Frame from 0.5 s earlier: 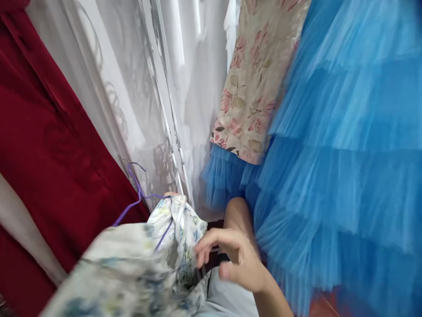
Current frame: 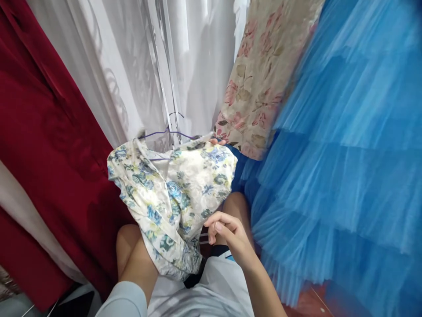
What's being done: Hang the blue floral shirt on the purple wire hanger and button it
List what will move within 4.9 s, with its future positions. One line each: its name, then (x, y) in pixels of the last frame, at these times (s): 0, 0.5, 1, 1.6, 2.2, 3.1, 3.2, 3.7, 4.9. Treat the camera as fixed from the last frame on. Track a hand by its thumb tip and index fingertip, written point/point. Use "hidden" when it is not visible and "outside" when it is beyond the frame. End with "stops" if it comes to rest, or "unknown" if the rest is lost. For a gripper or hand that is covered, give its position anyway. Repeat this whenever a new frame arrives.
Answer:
blue floral shirt: hidden (168, 205) (168, 200) (175, 195) (172, 194) (168, 187) (175, 189) (185, 215) (203, 200)
right hand: (215, 224)/(206, 227) (191, 219)/(190, 220) (178, 200)/(181, 200) (176, 215)/(182, 221) (173, 155)/(173, 163) (171, 186)/(175, 193) (174, 190)/(178, 197) (195, 209)/(196, 207) (212, 152)/(214, 153)

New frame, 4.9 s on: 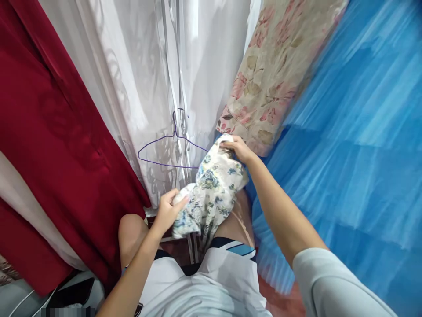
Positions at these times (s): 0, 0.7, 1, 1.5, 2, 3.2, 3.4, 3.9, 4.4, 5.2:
blue floral shirt: (210, 194) (179, 190) (183, 185) (186, 185) (124, 241) (191, 202) (185, 201) (183, 192) (200, 188) (194, 196)
purple wire hanger: (175, 145) (171, 140) (175, 141) (172, 131) (118, 168) (188, 137) (188, 138) (193, 139) stops
right hand: (221, 146)/(222, 147) (200, 151)/(192, 143) (203, 148)/(196, 143) (225, 134)/(226, 139) (194, 169)/(187, 164) (252, 153)/(248, 156) (248, 188)/(245, 187) (183, 211)/(185, 218) (187, 219)/(192, 227) (196, 160)/(197, 166)

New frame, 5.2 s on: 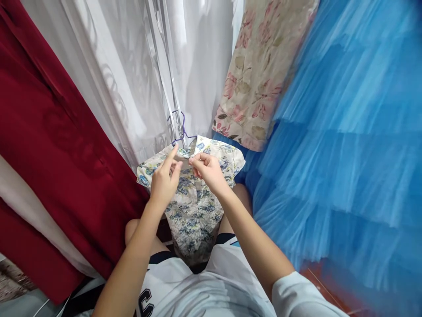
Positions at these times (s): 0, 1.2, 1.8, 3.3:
blue floral shirt: (191, 194) (192, 191) (207, 190) (194, 222)
left hand: (182, 168)/(183, 155) (162, 149)/(164, 149) (173, 185)/(174, 187) (155, 219)/(155, 217)
right hand: (190, 160)/(193, 166) (184, 169)/(191, 173) (216, 184)/(220, 192) (202, 182)/(203, 182)

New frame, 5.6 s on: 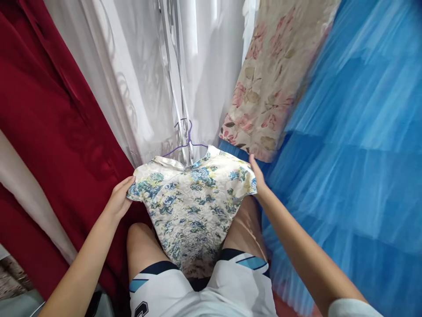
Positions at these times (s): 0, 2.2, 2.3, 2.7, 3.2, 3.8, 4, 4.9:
blue floral shirt: (193, 201) (181, 214) (179, 211) (183, 206) (186, 196) (185, 194) (189, 202) (193, 192)
right hand: (242, 154)/(229, 164) (198, 213)/(202, 220) (192, 210)/(201, 218) (199, 210)/(206, 220) (193, 216)/(196, 224) (187, 156)/(188, 162) (186, 162)/(189, 169) (180, 191)/(185, 194)

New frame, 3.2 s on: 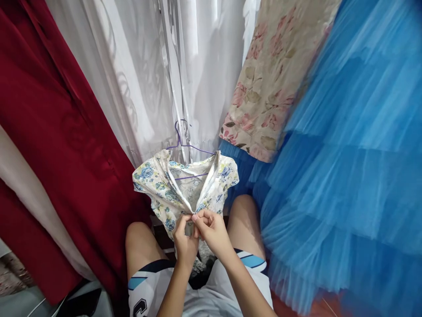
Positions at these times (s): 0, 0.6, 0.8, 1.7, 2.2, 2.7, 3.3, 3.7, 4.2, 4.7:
blue floral shirt: (186, 195) (185, 194) (189, 202) (193, 192) (198, 209) (200, 236) (217, 214) (194, 207) (189, 195) (190, 197)
left hand: (196, 224)/(197, 224) (196, 218)/(198, 213) (181, 183)/(180, 171) (139, 172)/(142, 173) unknown
right hand: (193, 215)/(195, 223) (186, 156)/(188, 162) (186, 162)/(189, 169) (180, 191)/(185, 194) (205, 203)/(207, 210) (200, 215)/(198, 217) (235, 172)/(234, 171) (204, 155)/(197, 152) (203, 158)/(196, 153) (205, 160)/(199, 156)

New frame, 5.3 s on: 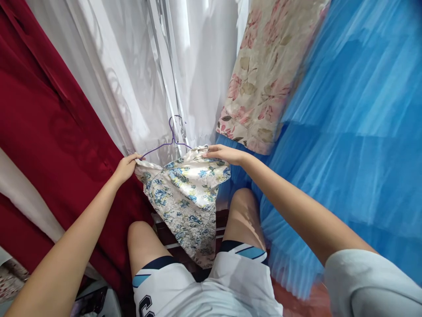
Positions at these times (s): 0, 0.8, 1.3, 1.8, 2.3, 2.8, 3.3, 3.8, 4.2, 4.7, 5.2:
blue floral shirt: (186, 195) (196, 190) (131, 258) (191, 206) (187, 199) (192, 198) (189, 199) (200, 187) (200, 188) (193, 191) (198, 195)
purple wire hanger: (173, 147) (167, 139) (136, 189) (199, 147) (181, 142) (186, 144) stops
left hand: (137, 161)/(144, 156) (159, 148)/(160, 148) (155, 160)/(168, 175) unknown
right hand: (204, 157)/(203, 158) (215, 128)/(212, 139) (195, 189)/(192, 188) (240, 173)/(235, 175) (230, 151)/(225, 156) (237, 193)/(236, 198) (198, 199)/(201, 208) (199, 207)/(205, 218) (202, 191)/(210, 204) (195, 149)/(198, 157) (193, 163)/(200, 169)

